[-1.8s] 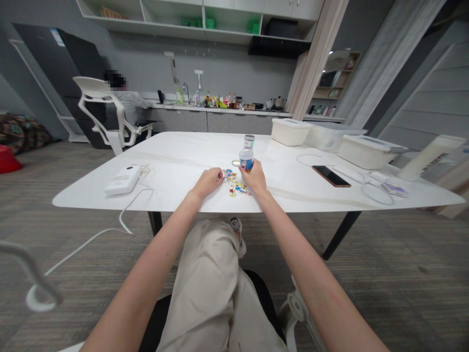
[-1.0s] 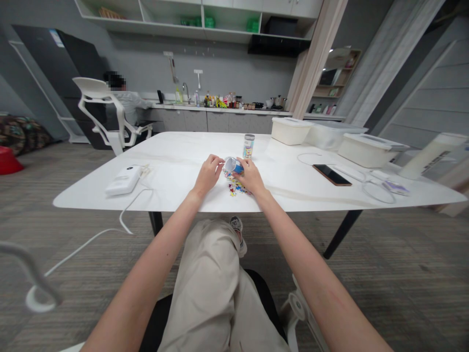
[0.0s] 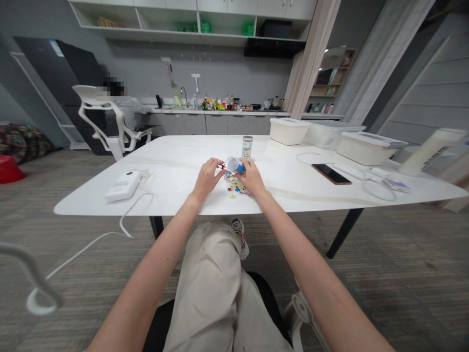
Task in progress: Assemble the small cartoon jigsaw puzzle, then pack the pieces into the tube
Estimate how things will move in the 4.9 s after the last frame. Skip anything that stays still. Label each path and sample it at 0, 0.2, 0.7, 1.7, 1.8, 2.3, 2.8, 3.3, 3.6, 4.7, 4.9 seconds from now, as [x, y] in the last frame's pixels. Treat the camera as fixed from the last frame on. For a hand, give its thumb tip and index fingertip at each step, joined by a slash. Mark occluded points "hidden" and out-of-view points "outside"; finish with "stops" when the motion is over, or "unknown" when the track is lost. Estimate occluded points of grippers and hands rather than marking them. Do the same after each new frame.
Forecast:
clear puzzle tube with blue cartoon label: [236, 166] [235, 170] [251, 160] [244, 163] [244, 163] [245, 163] [234, 169] [250, 163] stops
left hand: [225, 170]/[224, 166] [225, 173]/[226, 167] [231, 190]/[229, 189] [224, 188]/[228, 186] [224, 187]/[228, 186] [231, 191]/[229, 189] [221, 168]/[224, 169] [233, 192]/[229, 188] [233, 192]/[229, 191] [222, 180]/[226, 179] [223, 180]/[226, 180]
right hand: [235, 174]/[238, 158] [234, 176]/[234, 161] [244, 165]/[253, 157] [238, 168]/[245, 160] [238, 168]/[245, 161] [238, 168]/[245, 161] [234, 176]/[234, 162] [244, 167]/[253, 158] [253, 161]/[261, 154] [233, 185]/[230, 183] [233, 185]/[231, 182]

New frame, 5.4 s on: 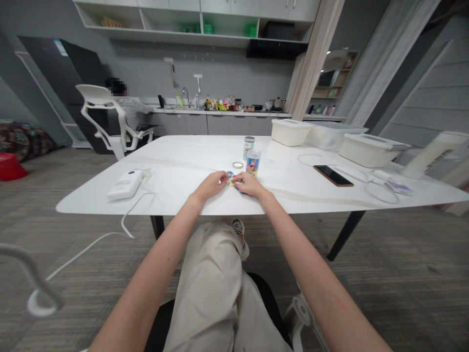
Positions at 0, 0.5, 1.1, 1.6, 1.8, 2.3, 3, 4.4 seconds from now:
right hand: [235, 185]/[231, 183] [236, 186]/[230, 183] [236, 186]/[232, 185] [237, 186]/[234, 184] [236, 186]/[233, 186] [234, 182]/[234, 183] [262, 151]/[259, 152] [234, 186]/[229, 183]

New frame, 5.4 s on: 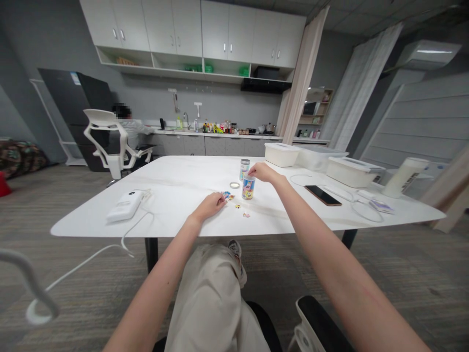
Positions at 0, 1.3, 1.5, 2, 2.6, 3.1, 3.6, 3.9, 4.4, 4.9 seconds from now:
right hand: [253, 175]/[248, 177] [237, 181]/[233, 180] [254, 167]/[252, 167] [231, 188]/[225, 187] [234, 191]/[231, 194] [252, 169]/[251, 171] [250, 188]/[247, 186] [237, 207]/[234, 204] [242, 209]/[240, 205] [233, 209]/[231, 202]

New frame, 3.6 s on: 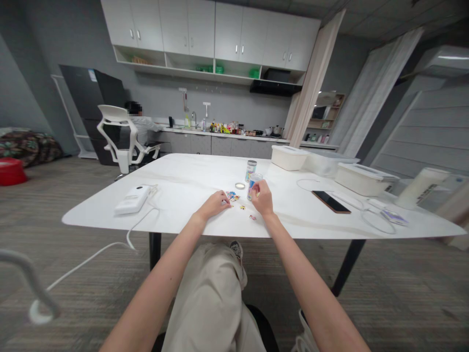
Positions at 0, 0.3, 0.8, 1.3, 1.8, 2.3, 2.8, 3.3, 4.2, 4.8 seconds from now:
right hand: [256, 188]/[252, 187] [241, 208]/[238, 204] [247, 209]/[245, 205] [237, 209]/[235, 202] [235, 206]/[236, 203] [237, 207]/[235, 203] [236, 206]/[234, 204] [237, 206]/[233, 203] [235, 208]/[232, 202] [237, 201]/[234, 201]

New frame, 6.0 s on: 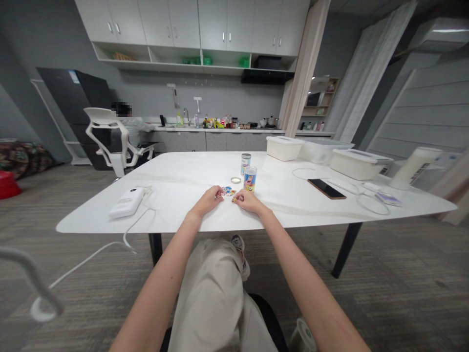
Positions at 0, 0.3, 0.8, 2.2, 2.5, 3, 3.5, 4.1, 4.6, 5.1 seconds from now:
left hand: [222, 199]/[223, 195] [222, 199]/[222, 195] [222, 200]/[222, 196] [222, 195]/[214, 188] [223, 194]/[215, 187] [214, 192]/[220, 192] [219, 195]/[223, 193] [223, 198]/[223, 198] [223, 199]/[220, 195] [224, 199]/[220, 196]
right hand: [235, 202]/[232, 202] [240, 182]/[236, 181] [255, 169]/[248, 169] [222, 196]/[219, 195] [223, 194]/[221, 194] [254, 162]/[251, 162] [247, 164]/[242, 164] [231, 196]/[229, 193] [231, 196]/[226, 196] [233, 198]/[226, 198]

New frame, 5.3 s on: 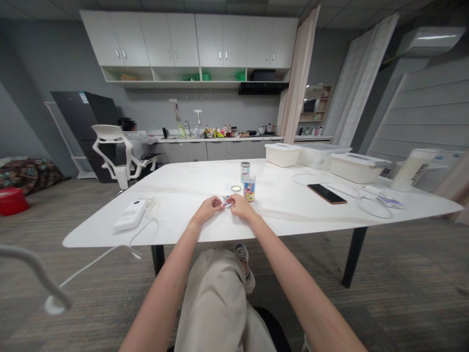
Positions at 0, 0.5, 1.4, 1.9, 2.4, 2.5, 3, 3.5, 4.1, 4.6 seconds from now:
right hand: [233, 206]/[226, 203] [236, 178]/[233, 179] [224, 205]/[227, 191] [226, 204]/[222, 201] [227, 206]/[225, 201] [226, 205]/[225, 203] [230, 205]/[226, 205] [226, 204]/[224, 204] [252, 173]/[251, 174] [237, 178]/[231, 177]

